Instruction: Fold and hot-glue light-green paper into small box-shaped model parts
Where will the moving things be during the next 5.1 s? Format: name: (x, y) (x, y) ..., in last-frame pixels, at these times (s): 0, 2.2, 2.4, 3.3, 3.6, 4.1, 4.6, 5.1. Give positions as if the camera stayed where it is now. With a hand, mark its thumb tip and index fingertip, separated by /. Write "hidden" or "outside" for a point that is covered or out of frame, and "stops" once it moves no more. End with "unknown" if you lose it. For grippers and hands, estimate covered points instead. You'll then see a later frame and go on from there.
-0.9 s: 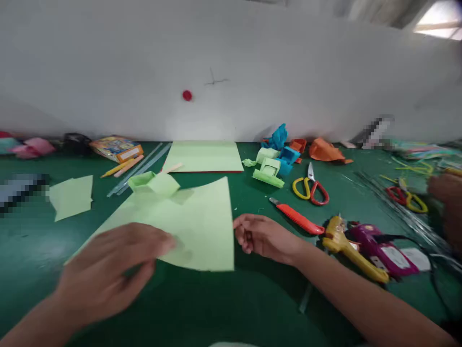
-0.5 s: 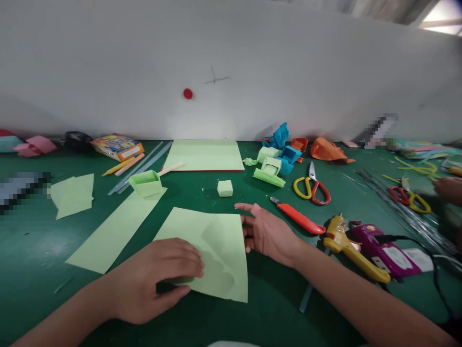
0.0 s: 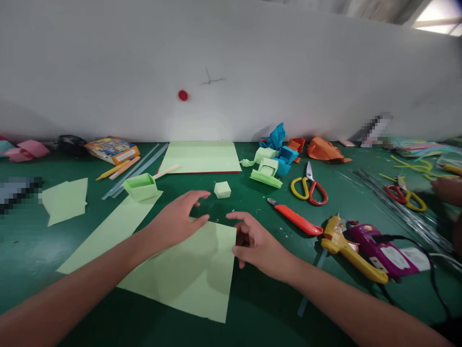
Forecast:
light-green paper sheet: (189, 270) (220, 246) (221, 245) (210, 227) stops
right hand: (230, 253)/(226, 218) (263, 205)/(257, 205) (266, 208)/(257, 209) (253, 238)/(233, 234) (267, 238)/(236, 236) (266, 240)/(235, 237) (260, 241)/(235, 238) (259, 240)/(237, 238)

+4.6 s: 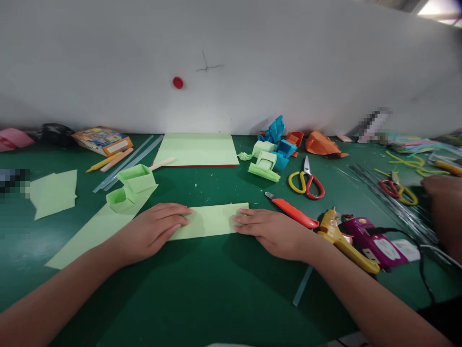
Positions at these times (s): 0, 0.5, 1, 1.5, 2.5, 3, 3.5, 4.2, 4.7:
left hand: (175, 227)/(188, 226) (167, 226)/(190, 224) (185, 231)/(194, 219) (176, 233)/(195, 225) (178, 235)/(181, 209) (180, 230)/(177, 210) (171, 224)/(168, 210) (183, 237)/(188, 210) (181, 232)/(194, 217)
right hand: (256, 234)/(232, 231) (255, 233)/(233, 231) (252, 235)/(232, 233) (232, 229)/(215, 215) (207, 244)/(197, 211) (242, 220)/(248, 205) (245, 218)/(248, 202) (249, 215)/(249, 204) (247, 204)/(248, 200)

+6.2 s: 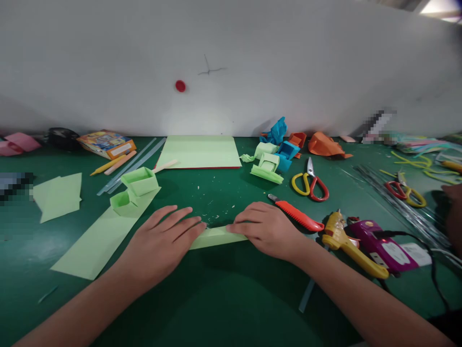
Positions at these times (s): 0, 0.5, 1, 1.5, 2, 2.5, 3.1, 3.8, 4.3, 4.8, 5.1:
light-green paper sheet: (213, 237) (216, 234) (215, 235) (219, 234) (219, 232) (211, 231) (202, 235) (205, 240) (209, 240) (212, 240) (218, 243)
left hand: (188, 238)/(206, 228) (200, 247)/(216, 226) (194, 243)/(214, 228) (198, 258)/(217, 233) (202, 271)/(218, 233) (202, 273)/(218, 231) (168, 265)/(178, 231) (189, 263)/(197, 235) (160, 252)/(175, 235) (151, 244)/(172, 235) (141, 238)/(160, 236)
right hand: (243, 227)/(225, 230) (239, 236)/(227, 234) (236, 243)/(225, 236) (240, 242)/(228, 238) (233, 265)/(222, 223) (201, 286)/(203, 227) (243, 256)/(246, 219) (199, 282)/(207, 230) (231, 258)/(230, 229) (263, 237)/(250, 230) (268, 231)/(254, 228)

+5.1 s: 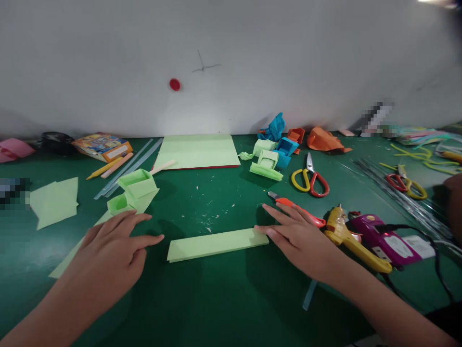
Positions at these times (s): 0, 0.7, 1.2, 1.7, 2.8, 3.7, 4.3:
light-green paper sheet: (218, 244) (224, 242) (214, 246) (216, 243) (220, 197) (216, 202) (221, 229)
left hand: (140, 243)/(159, 239) (192, 264)/(208, 239) (171, 246)/(182, 239) (205, 232)/(213, 224) (202, 185)/(203, 185) (205, 208)/(209, 201) (211, 199)/(214, 204)
right hand: (268, 230)/(255, 227) (262, 238)/(254, 231) (241, 232)/(242, 231) (220, 242)/(215, 229) (237, 197)/(235, 199) (240, 198)/(234, 197) (222, 211)/(221, 211)

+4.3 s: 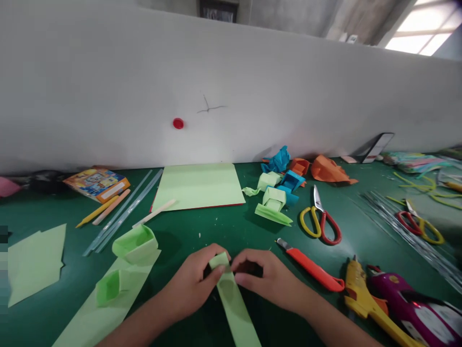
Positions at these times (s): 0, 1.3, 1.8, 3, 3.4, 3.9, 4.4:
light-green paper sheet: (235, 307) (222, 293) (219, 293) (228, 296) (230, 297) (227, 297) (223, 296)
left hand: (222, 260)/(225, 264) (219, 237)/(223, 243) (218, 235)/(221, 241) (219, 238)/(219, 246) (221, 239)/(224, 240) (222, 243)/(222, 249) (217, 241)/(223, 246)
right hand: (235, 278)/(233, 277) (237, 242)/(232, 243) (238, 240)/(229, 240) (234, 239)/(233, 245) (238, 240)/(231, 241) (238, 244)/(233, 246) (232, 242)/(233, 246)

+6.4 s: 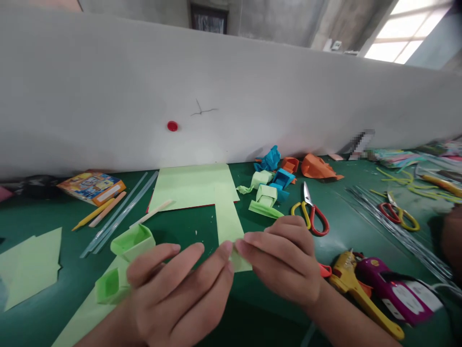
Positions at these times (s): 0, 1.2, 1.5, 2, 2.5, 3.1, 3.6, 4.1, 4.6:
light-green paper sheet: (230, 229) (225, 239) (224, 239) (222, 238) (222, 237) (246, 278) (233, 304) stops
left hand: (214, 276)/(228, 273) (224, 265)/(223, 263) (223, 264)/(222, 261) (226, 269)/(228, 267) (224, 265)/(230, 263) (234, 272)/(244, 268) (229, 260)/(234, 258) (225, 271)/(232, 271) (225, 273)/(231, 274)
right hand: (247, 245)/(232, 253) (236, 261)/(238, 265) (237, 261)/(233, 256) (236, 260)/(234, 262) (236, 265)/(231, 258) (253, 285)/(256, 287) (242, 264)/(246, 270) (243, 265)/(234, 264) (239, 275)/(235, 269)

